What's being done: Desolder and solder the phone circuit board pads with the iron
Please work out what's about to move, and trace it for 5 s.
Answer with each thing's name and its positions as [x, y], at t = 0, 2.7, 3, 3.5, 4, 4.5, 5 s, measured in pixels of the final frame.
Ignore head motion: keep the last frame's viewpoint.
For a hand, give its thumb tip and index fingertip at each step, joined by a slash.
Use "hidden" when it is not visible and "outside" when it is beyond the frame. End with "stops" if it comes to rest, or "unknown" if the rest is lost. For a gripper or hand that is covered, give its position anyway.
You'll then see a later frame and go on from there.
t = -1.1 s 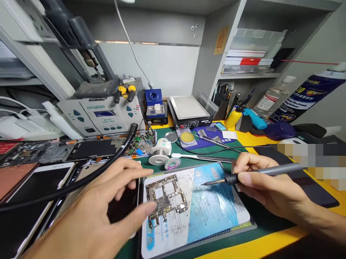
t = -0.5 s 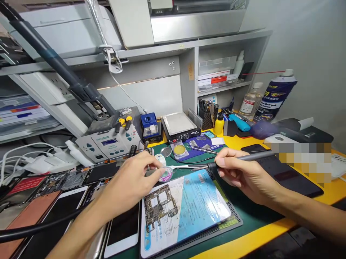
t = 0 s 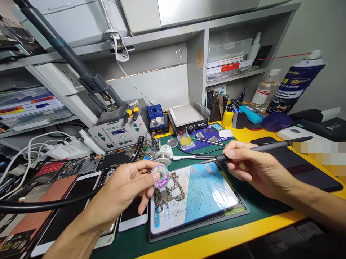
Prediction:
grey soldering iron: [248, 151] [238, 167] [232, 160] [226, 118] [162, 98] [154, 103] hidden
purple-labelled desoldering wick spool: [159, 177] hidden [145, 186] [123, 159] [117, 164] [112, 175] [110, 183]
right hand: [223, 153]/[231, 158] [218, 166]/[223, 174] [216, 157]/[217, 166] [196, 125]/[196, 130] [151, 104]/[155, 102] [146, 107]/[151, 104] unknown

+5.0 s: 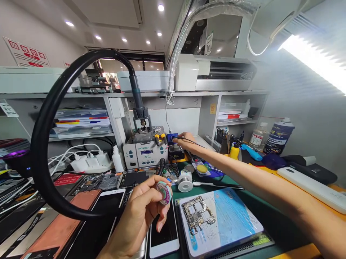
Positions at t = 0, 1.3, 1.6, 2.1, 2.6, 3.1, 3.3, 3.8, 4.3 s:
purple-labelled desoldering wick spool: [164, 193] hidden hidden hidden hidden [143, 187] [144, 185] [144, 190] [182, 211]
yellow and black pliers: [159, 136] [159, 136] [159, 136] [159, 136] [159, 136] [159, 136] [160, 135] [176, 136] [198, 189]

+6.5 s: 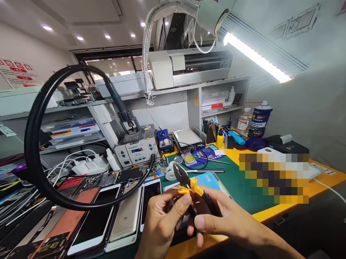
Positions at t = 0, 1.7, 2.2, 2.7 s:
yellow and black pliers: [191, 191] hidden hidden [206, 225]
left hand: [193, 194]/[194, 205] [185, 199]/[184, 218] stops

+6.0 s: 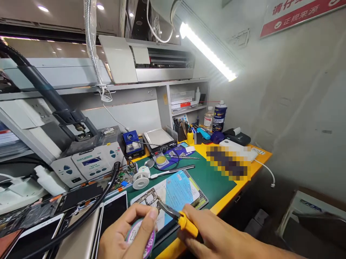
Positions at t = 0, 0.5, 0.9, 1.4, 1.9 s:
purple-labelled desoldering wick spool: hidden hidden hidden [136, 249] outside
yellow and black pliers: [184, 222] [194, 228] [211, 204] [189, 230] outside
right hand: [175, 239]/[184, 240] [185, 239]/[193, 240] [202, 211]/[204, 224] [179, 247]/[186, 256] outside

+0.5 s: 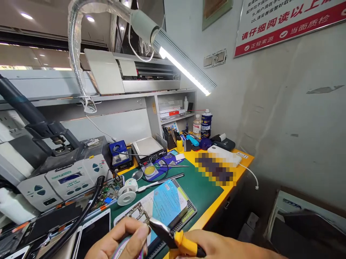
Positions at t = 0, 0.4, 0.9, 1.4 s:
yellow and black pliers: [180, 242] [195, 214] [173, 246] outside
right hand: [169, 257]/[178, 256] [186, 223]/[188, 237] outside outside

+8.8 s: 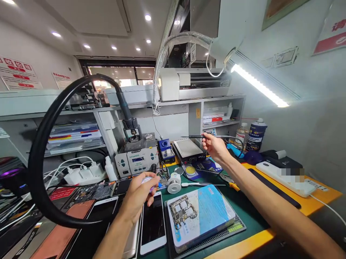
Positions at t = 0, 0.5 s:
left hand: [161, 175]/[158, 174] [172, 158]/[168, 153]

